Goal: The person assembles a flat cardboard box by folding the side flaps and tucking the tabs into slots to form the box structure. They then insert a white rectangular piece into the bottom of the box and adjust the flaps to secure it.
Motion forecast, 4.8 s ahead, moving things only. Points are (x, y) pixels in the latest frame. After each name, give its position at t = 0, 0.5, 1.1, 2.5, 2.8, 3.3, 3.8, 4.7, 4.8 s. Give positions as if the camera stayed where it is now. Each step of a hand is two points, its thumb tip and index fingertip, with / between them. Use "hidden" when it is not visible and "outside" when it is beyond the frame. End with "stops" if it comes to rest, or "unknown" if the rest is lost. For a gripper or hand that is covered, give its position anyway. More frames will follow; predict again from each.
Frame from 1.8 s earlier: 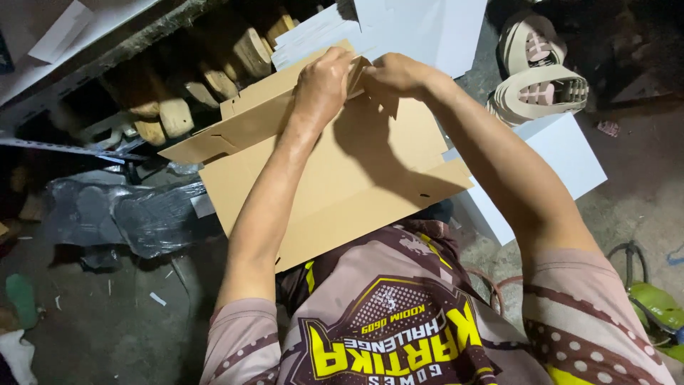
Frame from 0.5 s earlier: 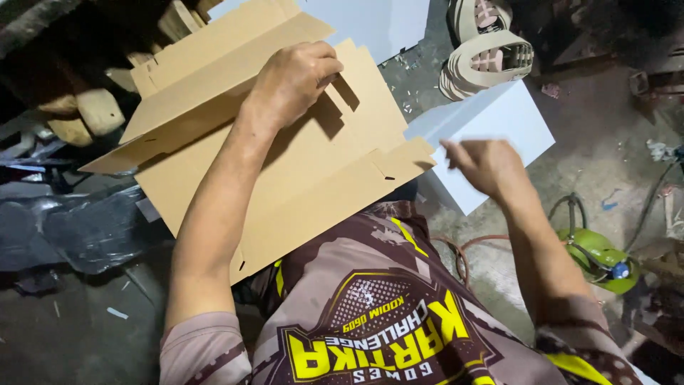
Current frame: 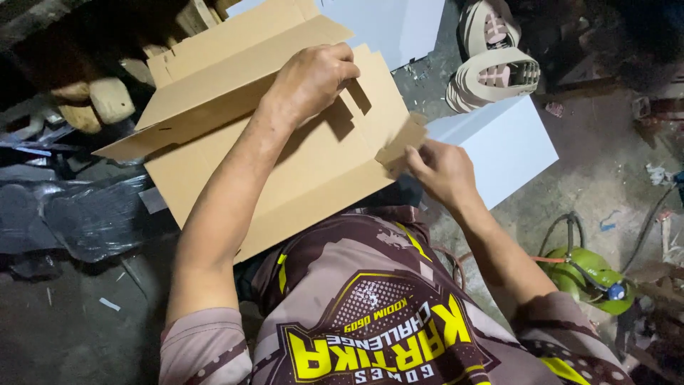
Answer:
brown and white cardboard box: (299, 150) (246, 134) (305, 143) (251, 133) (253, 130) (252, 128) (252, 130) (296, 145) (247, 122)
left hand: (336, 76)/(347, 83) (337, 75)/(350, 80) (347, 71)/(354, 67) (343, 82)/(369, 76) (353, 99)/(372, 85) (347, 104)/(374, 86) (366, 89)/(363, 98) (330, 71)/(346, 69) (337, 77)/(355, 81)
right hand: (409, 149)/(421, 172) (376, 111)/(397, 130) (373, 112)/(391, 126) (372, 112)/(392, 131) (369, 119)/(379, 119) (372, 123)/(380, 125) (376, 123)/(383, 120) (371, 101)/(384, 108) (354, 97)/(384, 114)

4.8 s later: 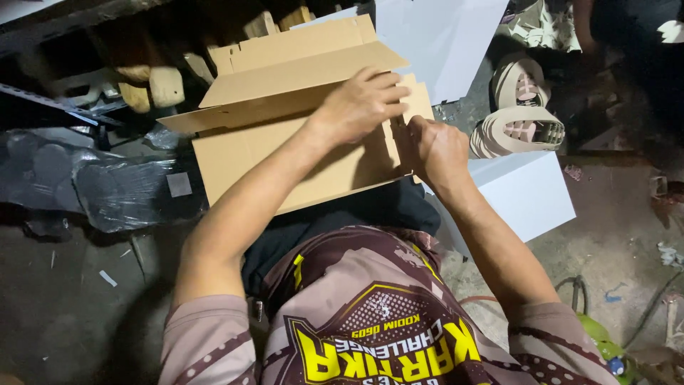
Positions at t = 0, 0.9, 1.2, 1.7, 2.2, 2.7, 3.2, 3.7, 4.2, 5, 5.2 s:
brown and white cardboard box: (294, 128) (314, 138) (304, 143) (303, 141) (303, 144) (305, 148) (309, 152) (309, 152) (308, 151) (317, 145) (314, 145)
left hand: (383, 103)/(399, 109) (196, 174)/(196, 166) (251, 219)/(258, 217) (245, 235)/(229, 219) (265, 254)/(264, 231) (266, 252)/(261, 232) (276, 252)/(275, 234) (262, 229)/(277, 224) (229, 208)/(218, 189) (216, 144)/(208, 151) (215, 134)/(185, 153)
right hand: (395, 124)/(419, 143) (410, 123)/(428, 141) (420, 126)/(436, 144) (285, 216)/(283, 212) (284, 217)/(291, 215) (277, 223)/(292, 221) (284, 232)/(297, 229) (291, 230)/(300, 220) (278, 231)/(282, 228) (279, 224)/(285, 217) (276, 227)/(279, 218)

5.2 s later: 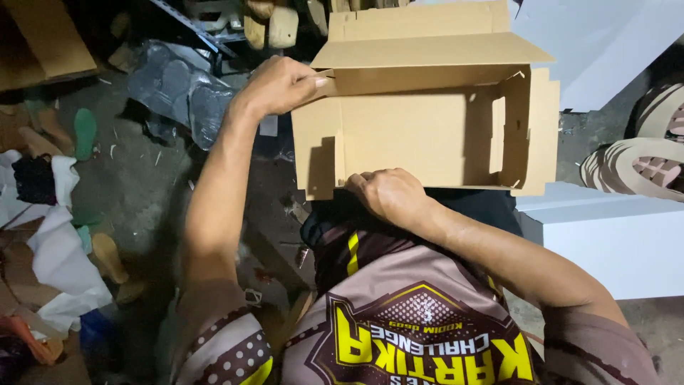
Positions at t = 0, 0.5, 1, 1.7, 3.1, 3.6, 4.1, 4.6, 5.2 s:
left hand: (326, 83)/(295, 94) (329, 100)/(322, 112) (335, 93)/(330, 128) (341, 114)/(331, 144) (332, 105)/(326, 127) (340, 110)/(326, 134) (341, 116)/(329, 141) (334, 119)/(323, 136) (342, 113)/(327, 78)
right hand: (354, 191)/(359, 184) (358, 185)/(361, 184) (356, 184)/(358, 179) (332, 162)/(346, 163) (333, 160)/(344, 159) (335, 157)/(351, 167) (332, 162)/(346, 169) (336, 163)/(345, 166) (481, 78)/(466, 59)

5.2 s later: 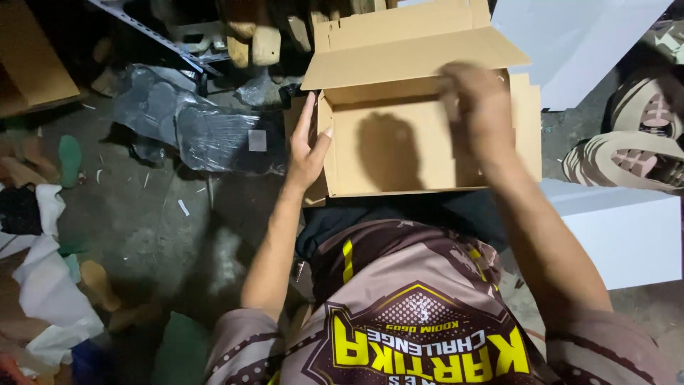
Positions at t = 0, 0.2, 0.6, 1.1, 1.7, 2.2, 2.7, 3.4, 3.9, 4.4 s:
brown and white cardboard box: (411, 123) (408, 125) (408, 122) (405, 126) (405, 121) (399, 113) (394, 108) (380, 129) (388, 132) (393, 128)
left hand: (328, 129)/(311, 96) (308, 122)/(307, 97) (303, 121)/(314, 95) (307, 123)/(314, 98) (306, 96)/(325, 81) (310, 73)/(324, 67) (303, 116)/(316, 116) (299, 156)/(314, 156) (374, 149)/(387, 132) (393, 129)/(413, 115)
right hand: (457, 90)/(442, 72) (601, 80)/(560, 63) (566, 95)/(508, 72) (541, 104)/(505, 73) (332, 192)/(356, 167) (336, 171)/(340, 181) (407, 174)/(414, 176) (432, 152)/(423, 149) (433, 139)/(431, 132) (442, 134)/(424, 129)

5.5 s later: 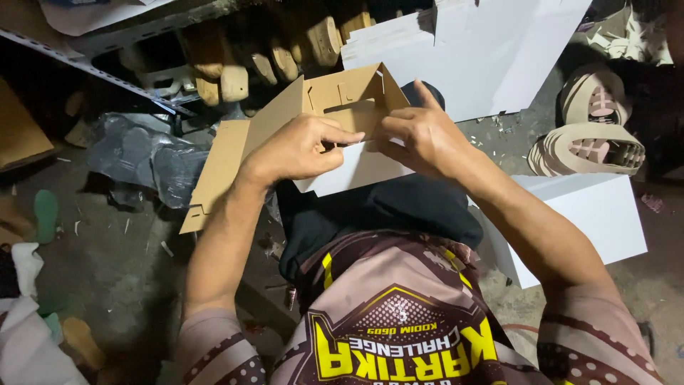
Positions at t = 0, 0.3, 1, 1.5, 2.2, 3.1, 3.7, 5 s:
brown and white cardboard box: (347, 123) (351, 121) (359, 116) (368, 119) (369, 117) (334, 126) stops
left hand: (343, 153)/(362, 142) (355, 148)/(367, 136) (360, 144)/(364, 139) (362, 132)/(362, 132) (363, 133)/(365, 135) (338, 205)/(322, 179) (344, 193)/(304, 165) (315, 180)/(300, 170)
right hand: (376, 149)/(383, 143) (378, 145)/(383, 143) (371, 137)/(379, 134) (422, 160)/(435, 134) (414, 146)/(415, 129) (386, 134)/(388, 131) (390, 138)/(386, 133) (382, 146)/(378, 121)

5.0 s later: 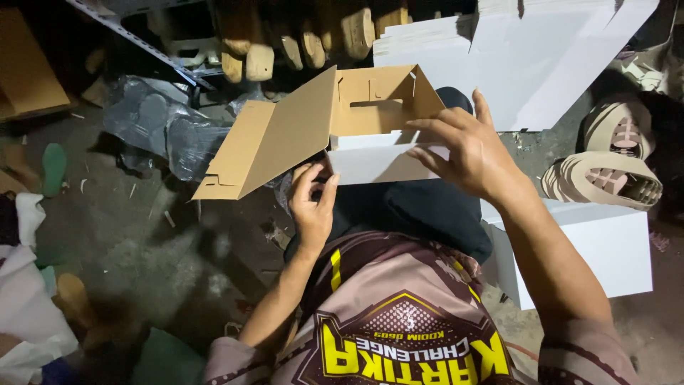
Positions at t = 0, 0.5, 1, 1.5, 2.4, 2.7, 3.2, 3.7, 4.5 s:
brown and white cardboard box: (363, 128) (374, 131) (371, 134) (377, 132) (371, 126) (370, 127) (374, 127) (375, 126) (377, 120)
left hand: (336, 176)/(323, 163) (336, 196)/(329, 185) (337, 195)/(333, 186) (337, 192)/(338, 185) (336, 170)/(327, 153) (330, 164)/(327, 156) (329, 157)/(329, 152) (331, 152)/(328, 150) (338, 153)/(328, 137)
right hand: (412, 152)/(412, 126) (456, 195)/(471, 179) (452, 185)/(453, 171) (456, 183)/(453, 172) (453, 163)/(457, 142) (449, 156)/(451, 140) (454, 147)/(454, 141) (455, 140)/(449, 142) (448, 135)/(435, 109)

